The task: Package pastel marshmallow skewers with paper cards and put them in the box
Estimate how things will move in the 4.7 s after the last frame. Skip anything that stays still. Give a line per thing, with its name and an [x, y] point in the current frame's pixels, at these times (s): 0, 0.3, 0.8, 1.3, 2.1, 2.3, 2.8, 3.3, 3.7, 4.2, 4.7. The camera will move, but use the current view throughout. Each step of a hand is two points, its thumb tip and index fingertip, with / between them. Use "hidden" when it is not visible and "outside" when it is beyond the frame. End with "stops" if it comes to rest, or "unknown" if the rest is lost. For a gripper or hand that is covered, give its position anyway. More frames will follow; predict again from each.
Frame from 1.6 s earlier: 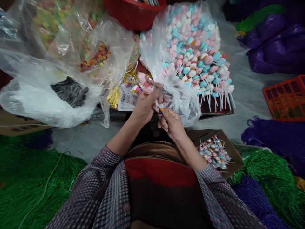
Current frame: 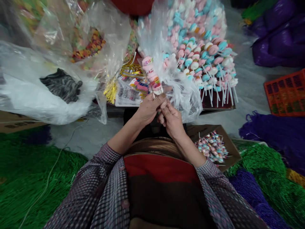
pink marshmallow skewer in printed wrapper: [153, 77] [153, 75] [144, 90] [149, 91] [151, 95] [151, 95] [149, 96] [153, 101] [148, 96] [147, 91] [151, 83]
left hand: [170, 91]/[171, 83] [162, 92]/[164, 76] [136, 70]/[145, 66] [146, 77]/[149, 67] [146, 76]/[157, 77] [146, 78]/[157, 77] [142, 71]/[151, 75] [151, 79]/[157, 81] [141, 73]/[148, 75] [136, 68]/[143, 70] [159, 94]/[155, 103]
right hand: [163, 104]/[159, 112] [165, 103]/[159, 110] [163, 107]/[160, 111] [160, 102]/[161, 96] [156, 106]/[160, 116] [157, 107]/[163, 119] [156, 108]/[153, 107] [155, 109]/[157, 106] [154, 106]/[158, 105] [155, 109]/[154, 116] [157, 108]/[155, 113]

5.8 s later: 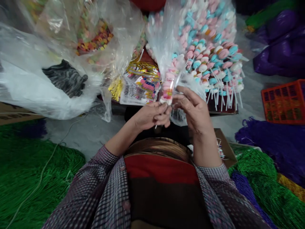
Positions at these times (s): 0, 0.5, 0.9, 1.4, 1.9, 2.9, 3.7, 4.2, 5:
pink marshmallow skewer in printed wrapper: [170, 81] [181, 91] [157, 82] [116, 72] [123, 72] [151, 75] [156, 77] [156, 73] [162, 67]
gold twist tie: hidden hidden hidden [147, 69] [149, 66] [149, 89] [155, 91] [152, 88] [158, 86]
left hand: [172, 102]/[167, 114] [174, 104]/[168, 113] [155, 94]/[150, 99] [124, 82]/[126, 91] [127, 82]/[131, 91] unknown
right hand: [180, 98]/[172, 95] [178, 91]/[175, 85] [157, 76]/[155, 77] [150, 71]/[150, 73] [151, 67]/[151, 70] [152, 91]/[150, 94] [153, 90]/[155, 98] [151, 88]/[151, 93] [157, 84]/[162, 92]

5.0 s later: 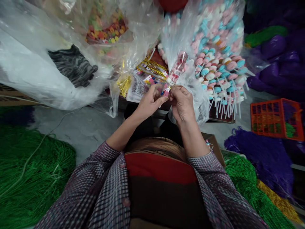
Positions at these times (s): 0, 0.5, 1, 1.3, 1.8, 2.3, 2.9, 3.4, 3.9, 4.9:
pink marshmallow skewer in printed wrapper: [177, 69] [162, 91] [166, 106] [177, 79] [228, 134] hidden hidden hidden hidden hidden
clear printed candy wrapper: hidden hidden hidden hidden hidden [149, 84] [165, 78] [180, 95] [177, 99] [168, 86]
gold twist tie: [170, 87] [172, 87] [175, 85] [176, 94] hidden hidden hidden hidden hidden hidden
left hand: [168, 95]/[162, 94] [167, 75]/[169, 92] unknown
right hand: [169, 85]/[173, 94] [166, 88]/[167, 95] [171, 88]/[170, 93] [174, 97]/[174, 100] [216, 132]/[220, 133] [218, 154]/[219, 155] [192, 107]/[189, 103] [185, 98]/[184, 102] [185, 97]/[183, 110] [241, 71]/[235, 72]

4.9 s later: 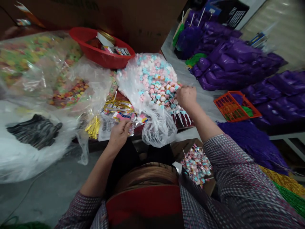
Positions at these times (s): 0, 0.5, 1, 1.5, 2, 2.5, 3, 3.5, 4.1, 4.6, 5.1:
blue-tipped marshmallow skewer: hidden [171, 85] [160, 99] [168, 94] [173, 93] [167, 96] [152, 103] [152, 108] [148, 110] [170, 96] [153, 99]
clear printed candy wrapper: [132, 119] [129, 116] [126, 119] [131, 125] [145, 99] [143, 99] [139, 108] [143, 116] [139, 119] [135, 124] [139, 128]
left hand: [131, 122]/[131, 125] [128, 119]/[127, 120] [122, 118]/[122, 120] [132, 120]/[126, 129] [140, 96]/[144, 96] [139, 94]/[138, 94] [141, 99]/[143, 95] [141, 107]/[146, 98] [137, 108]/[141, 100] [124, 115]/[128, 111] [128, 121]/[132, 120]
right hand: [179, 93]/[178, 93] [180, 88]/[178, 89] [172, 109]/[171, 106] [177, 105]/[176, 105] [182, 106]/[181, 104] [178, 108]/[175, 106] [165, 116]/[162, 113] [164, 122]/[161, 118] [159, 123]/[156, 122] [165, 120]/[163, 119] [155, 123]/[152, 124]

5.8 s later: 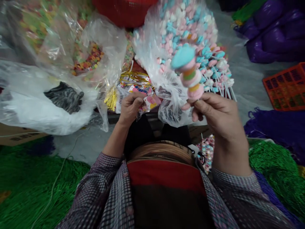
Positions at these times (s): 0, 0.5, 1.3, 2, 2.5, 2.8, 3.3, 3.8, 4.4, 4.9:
blue-tipped marshmallow skewer: [189, 73] [177, 106] [175, 113] [173, 109] [168, 94] [164, 89] [161, 92] [153, 84] [151, 76] [147, 79]
clear printed candy wrapper: [149, 102] [150, 104] [157, 112] [152, 107] [147, 66] [147, 64] [155, 82] [152, 83] [151, 76] [148, 80]
left hand: [142, 99]/[143, 104] [145, 103]/[145, 106] [159, 110]/[154, 111] [153, 87]/[164, 96] [161, 83]/[164, 79] [158, 86]/[162, 71] [170, 82]/[165, 89] [155, 95]/[158, 78] [168, 97]/[171, 98] [164, 100]/[159, 105]
right hand: [193, 101]/[184, 101] [200, 113]/[191, 112] [197, 116]/[191, 115] [191, 115]/[189, 116] [181, 108]/[179, 108] [176, 105]/[172, 109] [169, 106]/[165, 108] [165, 110]/[161, 113] [161, 107]/[163, 116] [162, 103]/[160, 109]

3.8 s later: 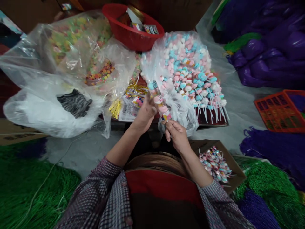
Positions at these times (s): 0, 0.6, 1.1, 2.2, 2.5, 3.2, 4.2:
blue-tipped marshmallow skewer: [157, 99] [156, 92] [152, 94] [145, 96] [169, 114] [143, 101] [114, 94]
clear printed candy wrapper: [156, 97] [156, 92] [152, 95] [145, 96] [169, 114] [143, 101] [114, 94]
left hand: [159, 109]/[162, 94] [169, 111]/[171, 111] [166, 113]/[160, 117] [160, 108]/[156, 118] [168, 131]/[165, 141] [143, 111]/[138, 116] [120, 103]/[121, 109]
right hand: [165, 122]/[161, 124] [163, 119]/[163, 127] [164, 116]/[161, 120] [161, 121]/[161, 124] [170, 119]/[158, 109] [136, 103]/[141, 104] [138, 92]/[139, 96]

